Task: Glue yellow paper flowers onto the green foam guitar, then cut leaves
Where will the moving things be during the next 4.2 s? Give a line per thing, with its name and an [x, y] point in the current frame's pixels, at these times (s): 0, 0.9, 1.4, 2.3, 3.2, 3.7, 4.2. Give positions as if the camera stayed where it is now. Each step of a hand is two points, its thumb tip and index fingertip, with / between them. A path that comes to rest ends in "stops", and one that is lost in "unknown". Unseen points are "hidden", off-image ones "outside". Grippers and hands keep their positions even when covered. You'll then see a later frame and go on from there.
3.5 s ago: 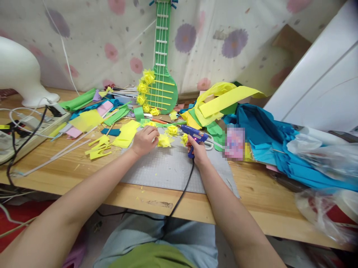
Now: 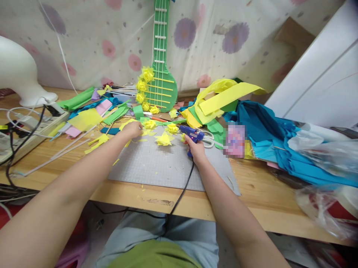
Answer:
blue hot glue gun: hidden [193, 135] [188, 136] [183, 140] stops
small yellow paper petal: hidden [138, 127] [150, 131] [156, 135] [158, 136] [157, 136] [156, 133]
left hand: [142, 133]/[142, 130] [140, 132]/[140, 126] [153, 133]/[147, 133] [155, 137]/[153, 141] [157, 138]/[155, 143] [156, 138]/[154, 143] [155, 136]/[155, 140]

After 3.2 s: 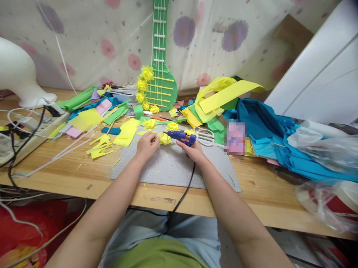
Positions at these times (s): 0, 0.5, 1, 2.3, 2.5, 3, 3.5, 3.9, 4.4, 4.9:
blue hot glue gun: [183, 138] [183, 138] [183, 138] [197, 133] stops
left hand: [158, 137]/[156, 142] [157, 137]/[155, 142] [155, 135]/[156, 139] [152, 132]/[155, 136] [154, 134]/[156, 133] [155, 133]/[154, 130] [159, 136]/[153, 134] [159, 138]/[150, 136] [157, 139]/[149, 136] [158, 139]/[159, 133]
right hand: [177, 142]/[178, 143] [176, 143]/[175, 139] [178, 141]/[178, 139] [191, 131]/[190, 137] [192, 131]/[191, 137] stops

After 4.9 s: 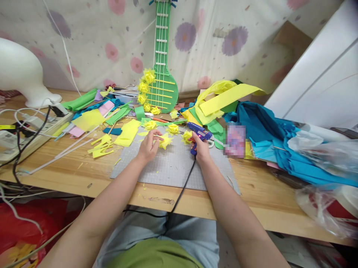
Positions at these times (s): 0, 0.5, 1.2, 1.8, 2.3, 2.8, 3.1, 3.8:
left hand: [158, 140]/[159, 134] [158, 142]/[161, 135] [157, 139]/[159, 132] [139, 128]/[137, 127] [144, 136]/[141, 132] [142, 133]/[140, 133] [142, 132]/[140, 132] [139, 128]/[140, 127]

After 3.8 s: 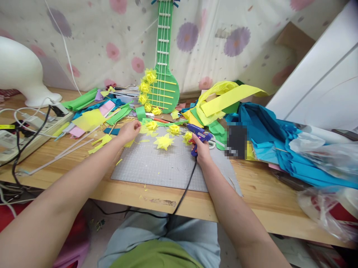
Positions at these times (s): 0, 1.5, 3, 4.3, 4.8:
blue hot glue gun: [200, 135] [188, 139] [188, 137] [193, 136] [193, 136]
small yellow paper petal: [142, 127] [166, 133] [157, 134] [160, 134] [161, 136]
left hand: [140, 128]/[140, 128] [164, 135]/[161, 136] [158, 136]/[154, 134] [160, 133]/[157, 126] [162, 137]/[160, 131]
right hand: [193, 134]/[193, 139] [182, 143]/[181, 142] [185, 138]/[180, 143] [189, 135]/[185, 140] [189, 136]/[184, 141]

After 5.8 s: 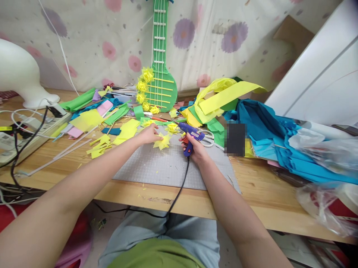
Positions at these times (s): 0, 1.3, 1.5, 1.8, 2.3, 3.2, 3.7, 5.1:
blue hot glue gun: [192, 133] [192, 133] [193, 133] [193, 133] [196, 132] [197, 131] [195, 132] [186, 137]
small yellow paper petal: hidden hidden hidden hidden hidden [141, 130] [141, 125] [161, 134]
left hand: [163, 140]/[158, 130] [161, 132]/[157, 127] [154, 119]/[152, 121] [139, 114]/[139, 117] [160, 129]/[157, 132] [142, 129]/[138, 129] [140, 128]/[138, 127] [158, 135]/[158, 129]
right hand: [187, 133]/[183, 139] [188, 133]/[184, 138] [188, 133]/[184, 138] [188, 133]/[185, 138] [192, 131]/[188, 137] [192, 130]/[189, 136] [190, 131]/[187, 137] [179, 141]/[182, 144]

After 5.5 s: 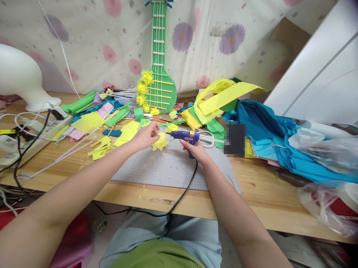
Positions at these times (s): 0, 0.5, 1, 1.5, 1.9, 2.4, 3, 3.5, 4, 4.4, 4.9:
blue hot glue gun: [187, 137] [198, 133] stops
small yellow paper petal: [162, 135] [158, 131] [155, 129] [158, 133] [159, 135] hidden hidden hidden hidden hidden hidden
left hand: [159, 137]/[159, 132] [156, 132]/[154, 130] [156, 128]/[153, 129] [160, 133]/[157, 133] [160, 134]/[158, 133] [160, 136]/[157, 133] [160, 139]/[159, 130] [161, 139]/[160, 132] [160, 139]/[158, 135] [158, 142]/[157, 135] [145, 128]/[140, 131]
right hand: [180, 140]/[184, 145] [195, 130]/[191, 137] stops

